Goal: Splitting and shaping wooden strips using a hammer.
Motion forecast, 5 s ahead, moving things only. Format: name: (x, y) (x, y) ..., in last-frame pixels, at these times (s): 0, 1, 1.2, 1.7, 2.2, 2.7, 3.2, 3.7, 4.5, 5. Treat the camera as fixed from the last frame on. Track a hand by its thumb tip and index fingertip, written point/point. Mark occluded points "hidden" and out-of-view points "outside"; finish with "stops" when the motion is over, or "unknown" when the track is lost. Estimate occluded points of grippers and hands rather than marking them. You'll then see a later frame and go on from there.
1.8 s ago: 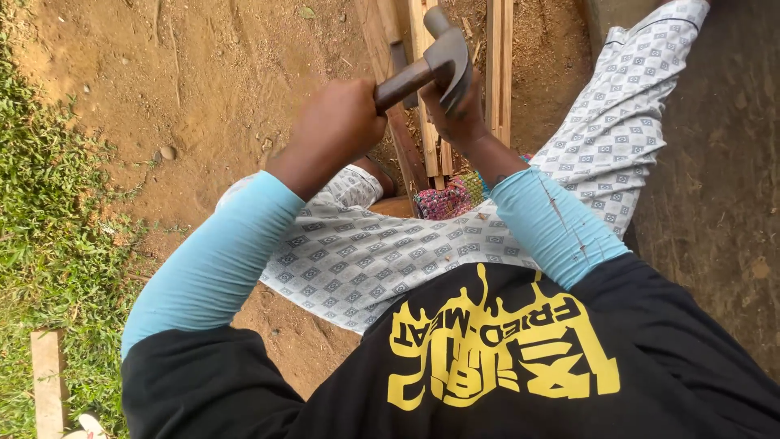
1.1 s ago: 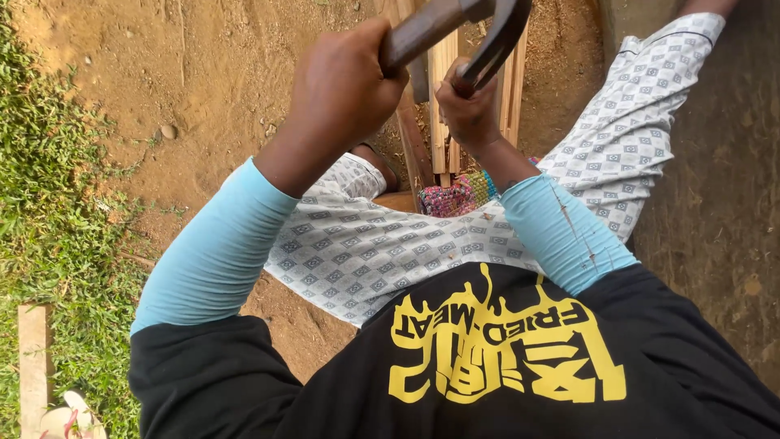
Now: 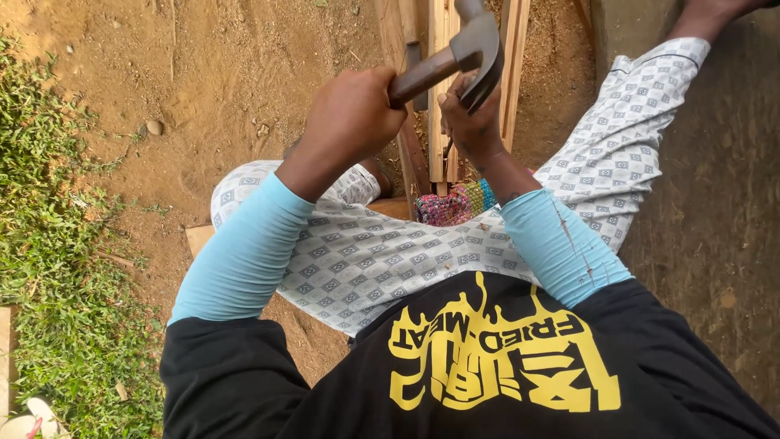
claw hammer with dark handle: (420, 77) (398, 67) (405, 68) (408, 72) (414, 80) (420, 112) (429, 116) (433, 110) stops
narrow chisel with dark brown handle: (461, 112) (502, 104) (489, 107) (479, 106) (471, 112) hidden hidden hidden hidden hidden
left hand: (397, 113)/(393, 103) (386, 100)/(381, 92) (391, 99)/(384, 92) (389, 105)/(384, 102) (392, 108)/(384, 101) (389, 124)/(376, 121) (397, 127)/(386, 123) (400, 122)/(390, 114) (408, 109)/(394, 103) (397, 118)/(381, 123)
right hand: (444, 94)/(454, 96) (496, 82)/(505, 91) (480, 82)/(492, 90) (465, 90)/(474, 94) (450, 104)/(454, 105) (444, 109)/(442, 110) (446, 104)/(450, 106) (441, 110)/(451, 106) (440, 114)/(445, 107) (437, 107)/(448, 108)

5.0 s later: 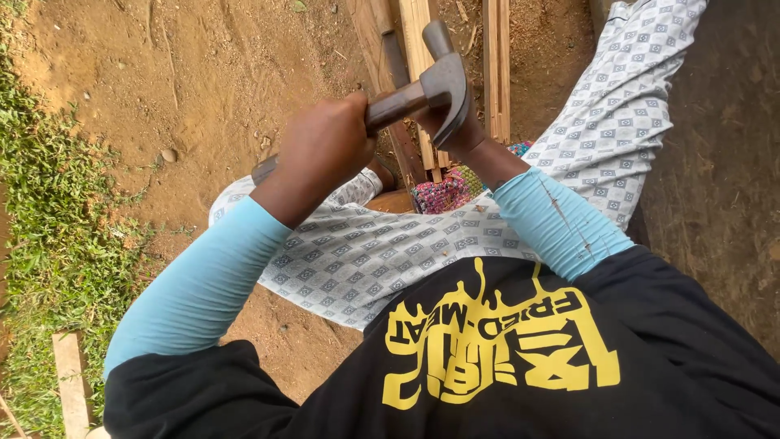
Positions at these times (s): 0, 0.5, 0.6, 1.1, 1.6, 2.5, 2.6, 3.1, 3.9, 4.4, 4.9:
claw hammer with dark handle: (395, 106) (394, 98) (395, 95) (388, 60) (390, 60) (360, 69) (354, 66) (355, 75) (361, 81) (366, 87) (370, 84)
narrow chisel with dark brown handle: hidden hidden (440, 107) (437, 92) (433, 94) (428, 96) (430, 86) (483, 57) (447, 84) (447, 94) (448, 104)
left hand: (362, 120)/(347, 128) (362, 121)/(353, 117) (360, 118)/(349, 111) (357, 96)/(345, 92) (362, 93)/(347, 88) (351, 106)/(342, 101) (348, 104)/(341, 98) (346, 107)/(336, 104) (348, 111)/(341, 109) (355, 117)/(345, 111) (356, 116)/(347, 113)
right hand: (409, 99)/(419, 98) (418, 102)/(421, 94) (420, 107)/(418, 100) (413, 101)/(425, 107) (411, 98)/(423, 104) (405, 34)/(407, 44) (398, 34)/(397, 42) (467, 26)/(479, 28) (429, 71)/(437, 67) (427, 83)/(434, 91) (423, 97)/(423, 99)

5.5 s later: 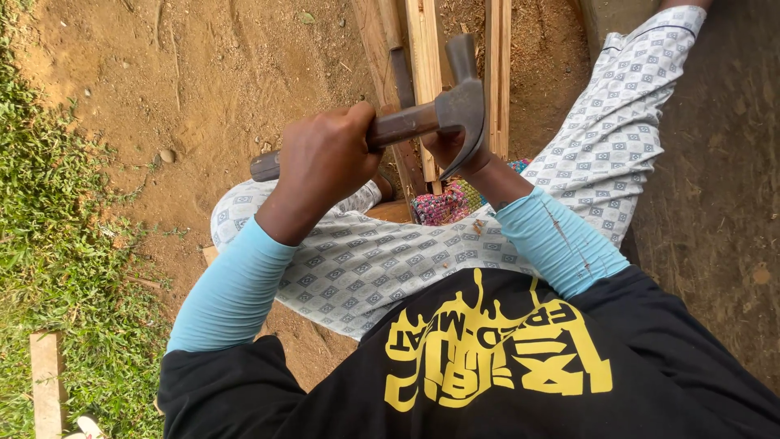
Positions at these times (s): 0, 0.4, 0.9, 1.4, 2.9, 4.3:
claw hammer with dark handle: (405, 123) (405, 124) (409, 125) (415, 103) (407, 119) (358, 85)
narrow chisel with dark brown handle: hidden hidden hidden (452, 121) hidden (442, 106)
left hand: (376, 142)/(361, 136) (373, 139)/(360, 134) (377, 138)/(363, 135) (385, 123)/(370, 120) (379, 118)/(370, 114) (351, 119)/(345, 111)
right hand: (415, 130)/(427, 112) (416, 129)/(430, 119) (419, 126)/(433, 126) (433, 119)/(437, 105) (431, 105)/(443, 95) (425, 47)/(431, 56)

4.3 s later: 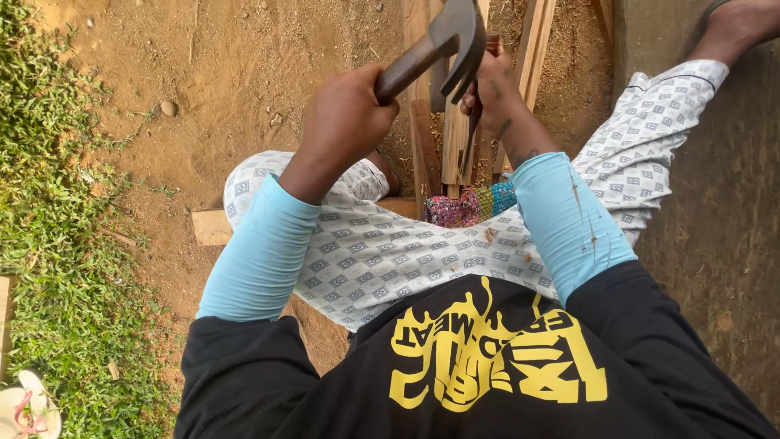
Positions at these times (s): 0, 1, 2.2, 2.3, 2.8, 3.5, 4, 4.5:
claw hammer with dark handle: (408, 67) (407, 76) (441, 100) (451, 109) (448, 106) (452, 92) stops
narrow chisel with dark brown handle: (477, 107) (493, 104) hidden hidden hidden (483, 120) (481, 122) (476, 118)
left hand: (395, 100)/(389, 91) (391, 107)/(384, 103) (419, 117)/(404, 112) (427, 121)/(413, 115) (423, 109)/(409, 107) (417, 108)/(402, 103) (425, 110)/(409, 105) (426, 113)/(412, 106)
right hand: (472, 45)/(475, 56) (475, 85)/(485, 95) (460, 104)/(464, 107) (454, 105)/(458, 100) (449, 104)/(458, 96) (458, 115)/(462, 96) stops

